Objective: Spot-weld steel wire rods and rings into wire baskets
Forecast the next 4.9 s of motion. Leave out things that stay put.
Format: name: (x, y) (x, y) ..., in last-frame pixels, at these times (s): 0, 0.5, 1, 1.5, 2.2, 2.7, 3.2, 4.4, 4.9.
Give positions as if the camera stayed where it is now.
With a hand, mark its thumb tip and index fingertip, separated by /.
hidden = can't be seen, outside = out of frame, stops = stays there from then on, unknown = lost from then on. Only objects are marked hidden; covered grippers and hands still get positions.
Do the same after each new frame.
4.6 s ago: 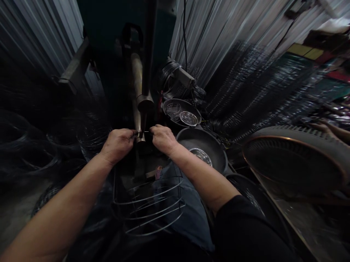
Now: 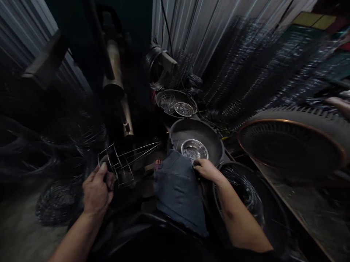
wire basket with large ring: (120, 164) (114, 167) (116, 165) (109, 159) (104, 142) (104, 143) (101, 144) (118, 189) (106, 184)
short steel wire rod: (194, 164) (191, 168) (172, 159) (132, 146) (124, 129) (125, 130) hidden hidden hidden
left hand: (108, 163)/(108, 175) (100, 169)/(101, 182) (102, 165)/(103, 176) (98, 160)/(100, 162) (92, 140)/(95, 146) (91, 139)/(94, 141) (88, 136)/(91, 141) (122, 223)/(124, 186) (109, 192)/(112, 176)
right hand: (196, 169)/(193, 169) (191, 169)/(190, 166) (171, 161)/(170, 161) (132, 147)/(135, 150) (124, 129)/(129, 132) (123, 130)/(127, 132) (116, 146)/(119, 144) unknown

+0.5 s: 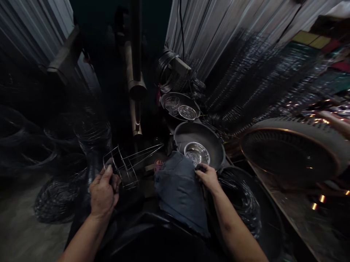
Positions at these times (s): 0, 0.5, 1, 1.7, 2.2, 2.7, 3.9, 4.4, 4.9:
wire basket with large ring: (125, 164) (127, 163) (122, 156) (118, 139) (118, 140) (115, 141) (129, 186) (120, 181) (118, 166)
short steel wire rod: (196, 170) (180, 160) (145, 145) (138, 128) (139, 128) hidden hidden hidden hidden
left hand: (112, 165)/(113, 178) (115, 162)/(115, 172) (111, 156)/(112, 159) (106, 137)/(108, 143) (106, 136)/(107, 137) (103, 132)/(104, 137) (133, 219)/(134, 184) (124, 188)/(125, 173) (101, 168)/(101, 163)
right hand: (196, 171)/(194, 168) (180, 161)/(178, 162) (145, 146)/(147, 149) (138, 128)/(141, 131) (137, 128)/(140, 131) (129, 144)/(131, 142) unknown

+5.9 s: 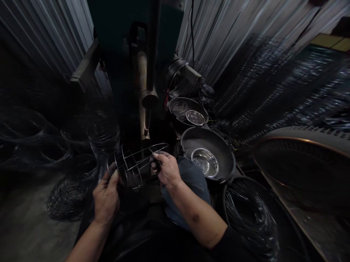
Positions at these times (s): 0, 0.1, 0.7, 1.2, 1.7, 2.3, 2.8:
wire basket with large ring: (134, 166) (136, 166) (145, 168) (143, 154) (138, 148) (136, 142) (134, 143)
short steel wire rod: (151, 153) (151, 152) (156, 158) (152, 147) (148, 141) (147, 133) (145, 135)
left hand: (118, 171)/(114, 166) (117, 172)/(111, 166) (144, 167)/(144, 158) (142, 155)/(141, 145) (139, 149)/(139, 141) (139, 140)/(138, 138) (138, 139)/(137, 137)
right hand: (154, 154)/(155, 156) (154, 154)/(155, 157) (157, 159)/(159, 162) (153, 148)/(155, 151) (149, 143)/(151, 146) (147, 134)/(150, 137) (146, 138)/(148, 138)

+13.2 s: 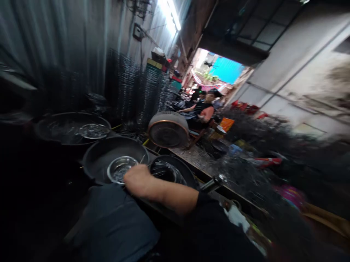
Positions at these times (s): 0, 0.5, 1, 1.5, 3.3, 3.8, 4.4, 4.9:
large steel wire ring: (137, 169) (44, 190) (24, 196) outside outside outside outside outside
right hand: (129, 182)/(130, 184) (44, 191)/(59, 183) (12, 199)/(31, 189) outside/(17, 187) (18, 189)/(30, 185) outside outside outside

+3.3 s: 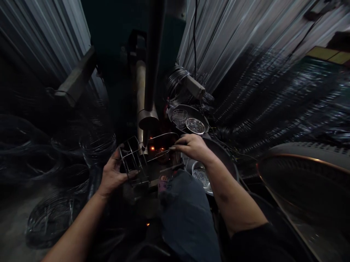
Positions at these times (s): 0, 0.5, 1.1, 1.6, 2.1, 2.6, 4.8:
wire basket frame: (133, 160) (132, 157) (132, 154) (133, 153) (134, 155) (134, 155) (128, 184)
large steel wire ring: (164, 144) (158, 142) (157, 140) (160, 139) (162, 137) (162, 138) (154, 168)
right hand: (171, 146)/(173, 146) (157, 146)/(160, 146) (155, 143)/(159, 144) (156, 141)/(160, 141) (165, 136)/(169, 137) (165, 138)/(169, 137) (149, 166)/(151, 165)

